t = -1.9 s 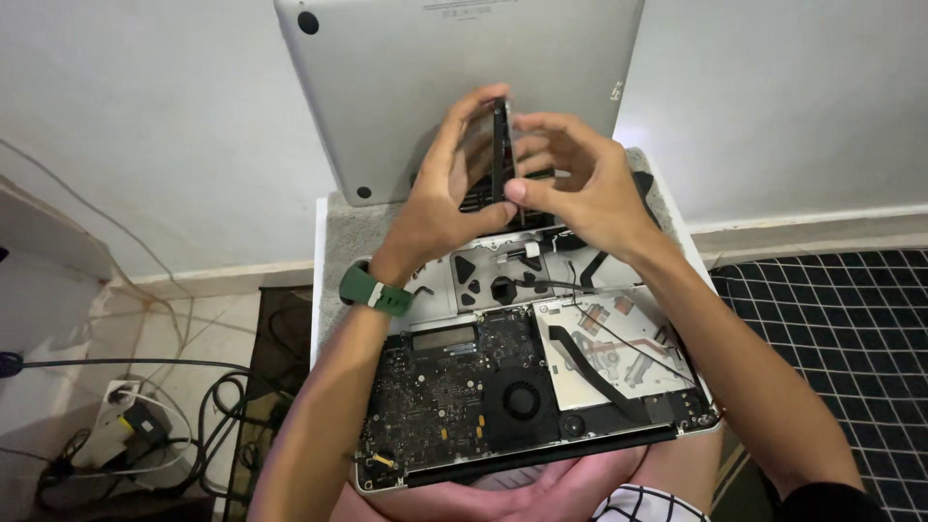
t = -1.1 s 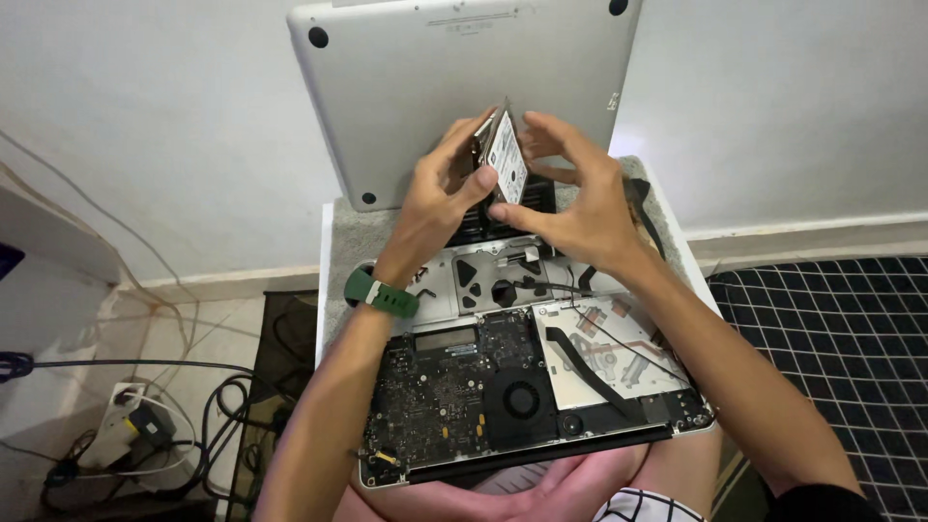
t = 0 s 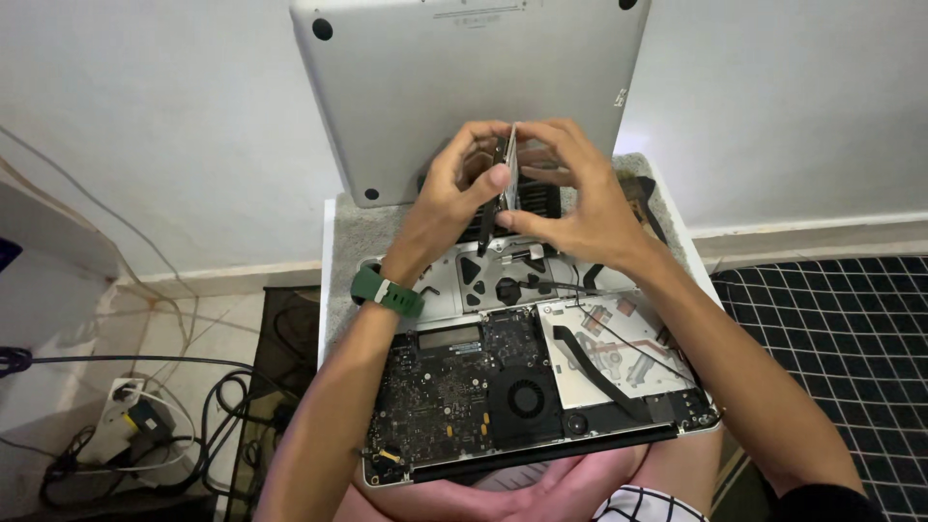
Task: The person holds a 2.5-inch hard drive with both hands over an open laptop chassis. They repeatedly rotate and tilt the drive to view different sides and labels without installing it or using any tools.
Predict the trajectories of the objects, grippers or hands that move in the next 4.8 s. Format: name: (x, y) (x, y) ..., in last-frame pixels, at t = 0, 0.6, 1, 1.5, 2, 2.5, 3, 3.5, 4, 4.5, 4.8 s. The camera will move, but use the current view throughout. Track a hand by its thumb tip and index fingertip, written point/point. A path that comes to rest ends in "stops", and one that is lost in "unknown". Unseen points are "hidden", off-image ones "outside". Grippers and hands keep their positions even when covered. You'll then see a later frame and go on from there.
2.5-inch hard drive: (502, 180) (516, 178) (515, 173) (516, 176) (512, 174) (512, 174) (519, 175) (522, 176) (517, 173) (542, 164) (539, 170)
left hand: (508, 169)/(514, 125) (517, 154)/(512, 130) (512, 152)/(515, 124) (520, 162)/(515, 114) (509, 156)/(516, 121) (503, 146)/(528, 136) (511, 159)/(537, 145) (516, 169)/(537, 145) (508, 162)/(542, 154) (538, 197)/(526, 125) (535, 196)/(519, 139)
right hand: (501, 219)/(511, 124) (520, 176)/(508, 133) (519, 182)/(521, 135) (519, 191)/(517, 135) (519, 204)/(516, 135) (518, 200)/(515, 133) (525, 184)/(513, 135) (531, 201)/(523, 124) (523, 207)/(520, 123) (551, 155)/(527, 138) (546, 151)/(520, 145)

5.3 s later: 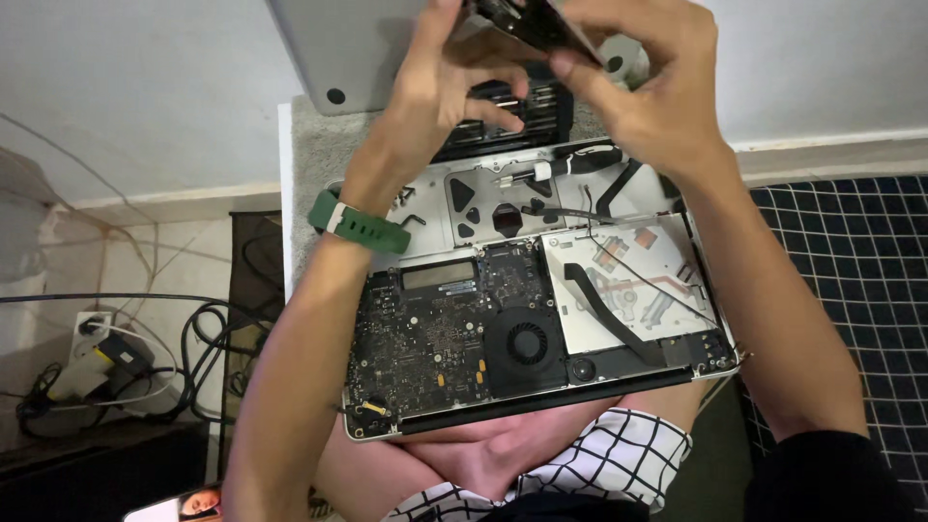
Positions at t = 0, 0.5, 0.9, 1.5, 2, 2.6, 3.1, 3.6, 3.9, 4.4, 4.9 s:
2.5-inch hard drive: (534, 20) (499, 29) (508, 33) (520, 38) (539, 42) (521, 47) (532, 20) (548, 20) (539, 38) (531, 35) (506, 11)
left hand: (450, 4)/(536, 19) (466, 41)/(535, 26) (500, 71)/outside (566, 137)/outside (509, 22)/(532, 5) (514, 22)/(538, 9) (543, 76)/outside (525, 49)/outside (533, 82)/outside (523, 64)/outside (524, 64)/outside
right hand: (552, 51)/(543, 25) (590, 37)/(555, 7) (578, 42)/outside (526, 93)/outside (529, 95)/outside (529, 102)/outside (533, 80)/outside (534, 113)/outside (529, 121)/outside (537, 121)/outside (529, 80)/(532, 30)

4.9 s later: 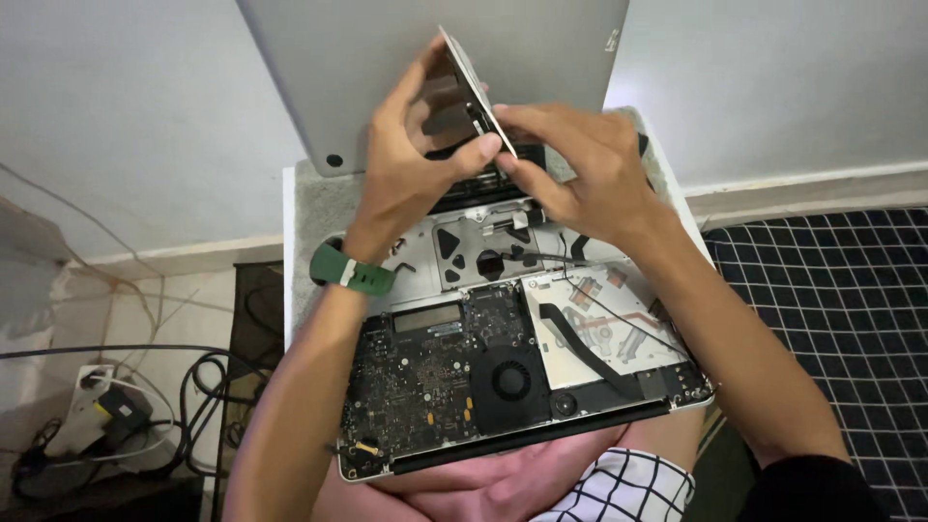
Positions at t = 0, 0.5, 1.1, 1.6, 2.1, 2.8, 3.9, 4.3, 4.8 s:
left hand: (493, 140)/(445, 35) (500, 154)/(433, 21) (458, 100)/(434, 14) (488, 120)/(478, 53) (484, 123)/(475, 55) (492, 122)/(493, 65) (484, 114)/(490, 64) (485, 116)/(490, 67) (491, 119)/(492, 63)
right hand: (501, 151)/(500, 112) (493, 156)/(493, 117) (499, 177)/(521, 59) (485, 181)/(505, 55) (485, 183)/(507, 57) (490, 173)/(507, 60) (490, 155)/(498, 79) (488, 162)/(497, 82) (490, 163)/(500, 83)

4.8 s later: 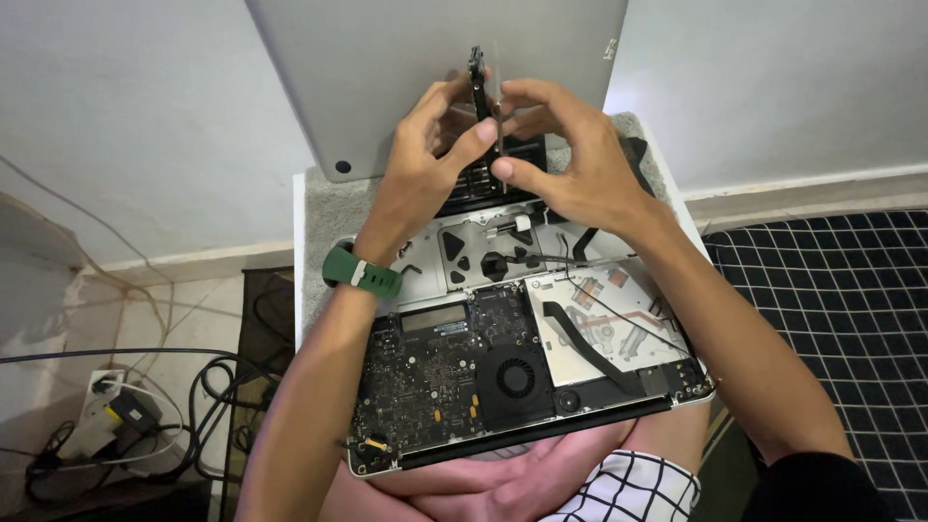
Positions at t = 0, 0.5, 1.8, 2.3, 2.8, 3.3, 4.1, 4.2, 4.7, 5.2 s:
left hand: (494, 123)/(494, 70) (492, 121)/(495, 74) (485, 111)/(456, 24) (481, 104)/(484, 40) (476, 119)/(457, 31) (481, 121)/(465, 48) (488, 131)/(467, 59) (486, 132)/(466, 58) (487, 142)/(468, 70) (492, 138)/(467, 45)
right hand: (492, 166)/(502, 89) (499, 157)/(502, 81) (505, 190)/(501, 71) (505, 189)/(496, 83) (505, 178)/(517, 55) (493, 187)/(496, 79) (491, 187)/(491, 80) stops

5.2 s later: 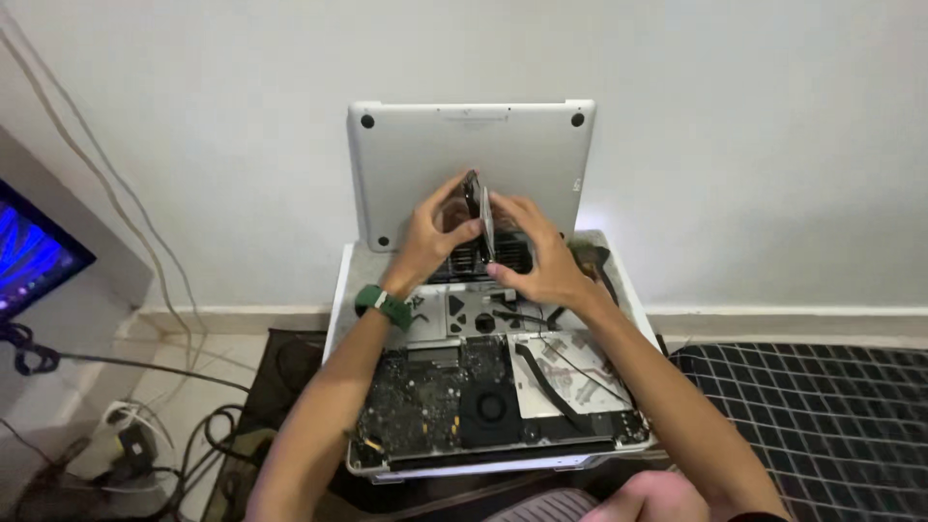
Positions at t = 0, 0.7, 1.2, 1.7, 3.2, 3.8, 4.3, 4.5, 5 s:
2.5-inch hard drive: (483, 222) (491, 190) (517, 101) (494, 111) (502, 91) (487, 70) (482, 58) (483, 57) (495, 91)
left hand: (487, 229)/(475, 172) (482, 177)/(488, 129) (527, 193)/outside (504, 200)/(482, 16) (517, 192)/outside (489, 121)/outside (493, 98)/outside (491, 101)/outside (479, 53)/(484, 17)
right hand: (483, 267)/(486, 194) (493, 251)/(492, 137) (518, 201)/(521, 47) (485, 206)/(496, 53) (522, 141)/(538, 69) (505, 174)/(514, 58) (512, 122)/(508, 48) (513, 131)/(509, 46) (503, 213)/(509, 82)

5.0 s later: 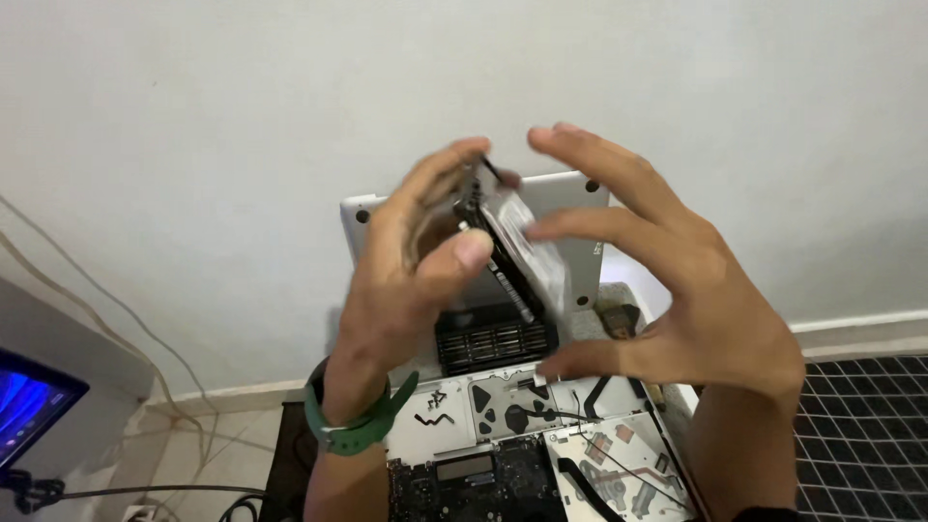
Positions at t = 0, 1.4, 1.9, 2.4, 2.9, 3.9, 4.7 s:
2.5-inch hard drive: (510, 246) (531, 244) (541, 253) (542, 238) (564, 313) (529, 290) (486, 263)
left hand: (490, 247)/(488, 144) (557, 306)/(543, 196) (564, 315)/(532, 205) (577, 285)/(541, 197) (538, 383)/(583, 209) (542, 399)/(552, 193) (477, 273)/(501, 171)
right hand: (533, 373)/(527, 236) (546, 320)/(543, 229) (551, 345)/(547, 224) (568, 298)/(544, 215) (584, 342)/(582, 242) (536, 381)/(546, 257) (491, 338)/(484, 229)

